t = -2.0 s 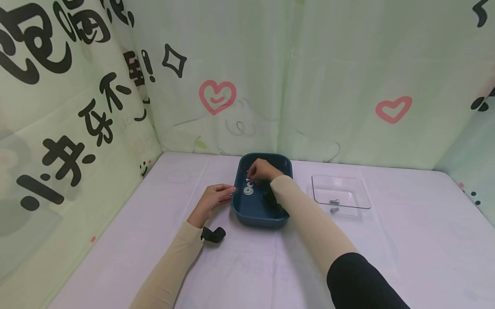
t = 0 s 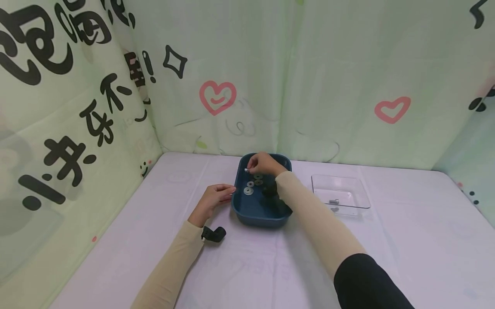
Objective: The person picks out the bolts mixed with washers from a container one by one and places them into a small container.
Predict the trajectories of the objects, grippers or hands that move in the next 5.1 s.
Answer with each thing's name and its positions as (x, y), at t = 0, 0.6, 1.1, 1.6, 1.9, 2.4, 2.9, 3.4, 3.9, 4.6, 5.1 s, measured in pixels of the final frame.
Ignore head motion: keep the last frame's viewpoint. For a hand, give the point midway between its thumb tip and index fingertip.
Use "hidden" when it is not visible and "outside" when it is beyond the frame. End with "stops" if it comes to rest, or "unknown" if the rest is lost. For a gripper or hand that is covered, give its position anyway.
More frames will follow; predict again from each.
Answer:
short silver bolt: (247, 170) (246, 166) (251, 170) (260, 172) (267, 175) (287, 174) (310, 171) (326, 171) (340, 175) (348, 185) (350, 207)
right hand: (255, 171) (254, 167) (260, 171) (269, 173) (276, 176) (296, 174) (318, 172) (333, 172) (348, 175) (354, 184) (357, 186)

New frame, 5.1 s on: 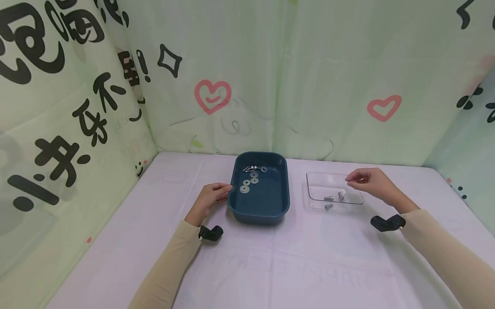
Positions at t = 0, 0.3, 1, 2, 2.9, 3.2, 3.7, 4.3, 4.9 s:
right hand: (351, 183) (352, 182) (344, 177) (317, 154) (282, 145) (274, 148) (263, 156) (255, 163) (256, 167)

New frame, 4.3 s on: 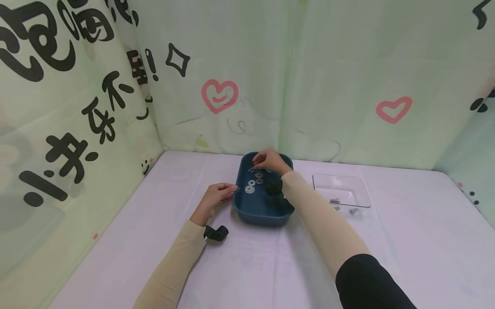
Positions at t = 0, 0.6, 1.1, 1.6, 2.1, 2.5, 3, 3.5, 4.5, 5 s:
right hand: (260, 164) (261, 168) (262, 171) (261, 170) (261, 171) (259, 172) (258, 176) (257, 177) (259, 172) (261, 169)

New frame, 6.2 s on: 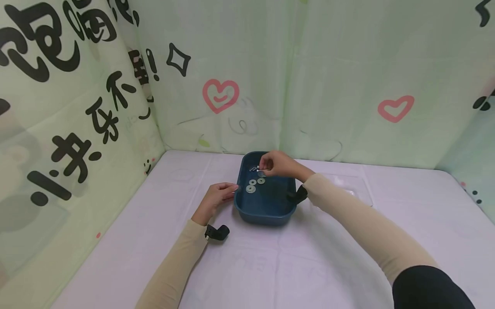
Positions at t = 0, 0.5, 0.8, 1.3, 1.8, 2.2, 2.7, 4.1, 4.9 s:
slim silver bolt: (259, 169) (266, 172) (276, 172) (294, 169) (319, 165) (337, 165) (347, 170) (346, 194) (346, 194)
right hand: (270, 171) (275, 174) (283, 174) (303, 170) (328, 167) (345, 167) (355, 174) (355, 179) (349, 176)

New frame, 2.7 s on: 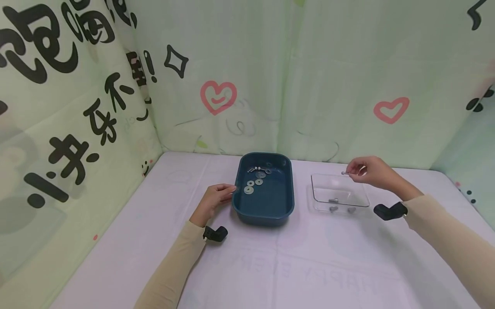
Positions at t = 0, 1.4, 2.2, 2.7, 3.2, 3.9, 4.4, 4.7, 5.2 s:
slim silver bolt: (345, 173) (344, 197) stops
right hand: (353, 176) (353, 182) (347, 178) (332, 168) (310, 158) (279, 151) (269, 154) (266, 158) (267, 162)

